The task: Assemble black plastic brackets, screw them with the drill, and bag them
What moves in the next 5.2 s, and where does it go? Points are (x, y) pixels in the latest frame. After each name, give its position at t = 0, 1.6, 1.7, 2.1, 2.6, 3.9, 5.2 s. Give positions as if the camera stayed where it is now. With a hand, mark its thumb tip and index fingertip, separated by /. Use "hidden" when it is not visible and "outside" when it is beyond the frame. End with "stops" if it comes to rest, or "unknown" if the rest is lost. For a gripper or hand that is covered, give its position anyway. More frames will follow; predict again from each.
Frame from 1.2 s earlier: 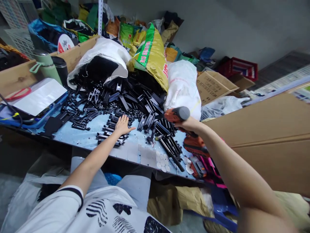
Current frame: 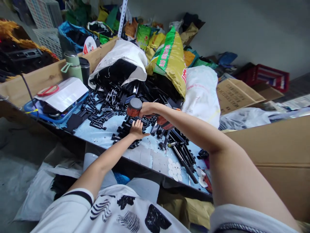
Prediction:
orange cordless drill: (147, 113) (155, 132) (164, 123) (173, 120) (171, 125) (164, 142) hidden
left hand: (149, 134)/(142, 124) (138, 151)/(136, 135) (135, 151)/(133, 136) (135, 150)/(134, 137) (135, 149)/(135, 136) (134, 149)/(134, 137) (127, 142)/(123, 136)
right hand: (141, 118)/(142, 117) (145, 133)/(144, 129) (153, 125)/(152, 123) (161, 121)/(164, 121) (161, 127)/(162, 125) (156, 146)/(155, 144) unknown

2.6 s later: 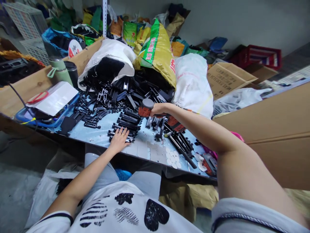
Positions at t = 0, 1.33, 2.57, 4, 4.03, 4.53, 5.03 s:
orange cordless drill: (158, 113) (151, 129) hidden (214, 149) stops
bunch of assembled black brackets: (125, 126) (125, 126) (125, 126) (119, 152) (117, 154) (66, 196) (60, 195)
left hand: (130, 142)/(129, 130) (129, 142)/(129, 131) (121, 137)/(118, 131) (108, 162)/(104, 154) (106, 163)/(102, 155) (54, 198)/(66, 193) (71, 179)/(68, 178)
right hand: (151, 117)/(153, 116) (147, 135)/(147, 134) unknown

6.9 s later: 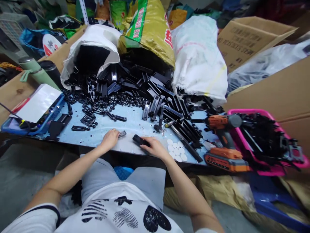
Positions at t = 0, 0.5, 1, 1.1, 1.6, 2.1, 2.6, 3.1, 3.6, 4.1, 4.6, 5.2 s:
black plastic bracket channel: (140, 141) (134, 139) (138, 138) (138, 137) (137, 137) (132, 145) (127, 139) (127, 140) (127, 139) (127, 140) (132, 142) (129, 142)
short black ball-end link: (121, 135) (124, 136) (127, 137) (128, 138) hidden hidden hidden hidden hidden hidden hidden hidden
long black bracket arm: hidden hidden hidden hidden hidden (159, 123) (149, 134) (149, 139) (151, 139) (152, 138) (145, 149) (146, 145)
left hand: (118, 132)/(119, 133) (125, 137)/(127, 133) (130, 137)/(133, 130) (130, 138)/(133, 131) (132, 135)/(135, 127) (129, 144)/(138, 142) (123, 139)/(127, 135) (123, 139)/(127, 135) (123, 139)/(127, 135) (129, 143)/(130, 137) (138, 150)/(136, 139) (138, 149)/(135, 138)
right hand: (141, 145)/(139, 138) (135, 144)/(133, 135) (139, 139)/(136, 128) (139, 141)/(135, 130) (135, 143)/(136, 128) (162, 121)/(155, 119) (154, 137)/(151, 132) (154, 143)/(151, 137) (155, 142)/(152, 138) (155, 142)/(154, 136) (143, 151)/(144, 147) (143, 147)/(145, 146)

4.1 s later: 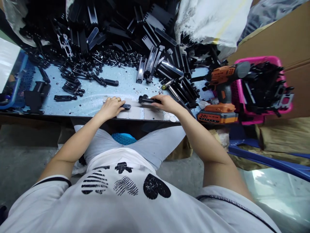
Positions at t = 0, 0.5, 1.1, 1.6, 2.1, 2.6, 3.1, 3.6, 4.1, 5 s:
black plastic bracket channel: (122, 106) (128, 107) (124, 106) (126, 106) (127, 106) (127, 106) (127, 106) (131, 108) (131, 109) (133, 129)
long black bracket arm: (149, 100) (142, 112) (142, 106) (142, 108) (148, 110) (148, 110) (148, 110) (148, 110) (143, 111) (142, 128)
left hand: (124, 109)/(125, 103) (134, 114)/(131, 103) (134, 113)/(130, 102) (137, 111)/(134, 102) (124, 68)/(125, 68) (111, 97)/(114, 99) (116, 104)/(115, 104) (135, 115)/(134, 103) (137, 115)/(134, 107) (128, 136)/(136, 112)
right hand: (152, 104)/(150, 99) (139, 114)/(140, 111) (139, 109)/(141, 109) (142, 112)/(142, 109) (164, 81)/(163, 81) (156, 81)/(156, 79) (140, 101)/(142, 103) (141, 114)/(140, 103) (143, 114)/(138, 107) (120, 103)/(118, 99)

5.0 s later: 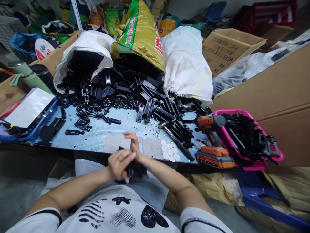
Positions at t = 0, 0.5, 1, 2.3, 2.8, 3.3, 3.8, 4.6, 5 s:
black plastic bracket channel: (130, 168) (120, 115) stops
black plastic bracket channel: (140, 113) (135, 117) (130, 132) (132, 134) (128, 136) (124, 140) (123, 138) (123, 141) (121, 140)
long black bracket arm: hidden hidden (149, 111) (149, 111) (149, 115) (142, 146) (142, 137) (137, 146) (135, 144)
left hand: (124, 179)/(134, 153) (99, 111)/(101, 109) (105, 131)/(110, 132) (127, 132)/(131, 126) (128, 139)/(135, 138) (126, 142)/(130, 139) (129, 141)/(130, 137) (132, 152)/(130, 139) (133, 150)/(130, 140)
right hand: (120, 142)/(119, 138) (134, 113)/(134, 115) (129, 135)/(129, 128) (132, 140)/(132, 128) (149, 109)/(156, 100) (140, 150)/(138, 146) (149, 144)/(148, 135) (135, 150)/(140, 147) (136, 146)/(140, 143)

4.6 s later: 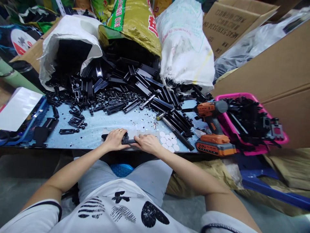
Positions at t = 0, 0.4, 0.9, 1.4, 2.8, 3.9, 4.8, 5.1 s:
small hammer with black handle: (175, 131) (175, 131) (175, 131) (175, 131) (175, 131) (145, 141) (162, 133) (162, 133)
black plastic bracket channel: (119, 137) (117, 136) (120, 135) (123, 135) (124, 137) (124, 137) (118, 175) (135, 188)
long black bracket arm: (134, 140) (133, 138) (143, 139) (143, 139) (137, 140) (137, 133) (133, 177) (147, 191)
left hand: (130, 146)/(127, 134) (131, 144)/(127, 135) (153, 109)/(153, 111) (109, 130)/(109, 129) (126, 134)/(120, 134) (119, 138)/(124, 134) (107, 169)/(112, 165) (113, 199)/(132, 175)
right hand: (133, 144)/(138, 141) (133, 141)/(137, 136) (155, 114)/(155, 114) (143, 121)/(141, 118) (135, 143)/(143, 139) (144, 137)/(148, 141) (142, 188)/(145, 166) (114, 168)/(119, 161)

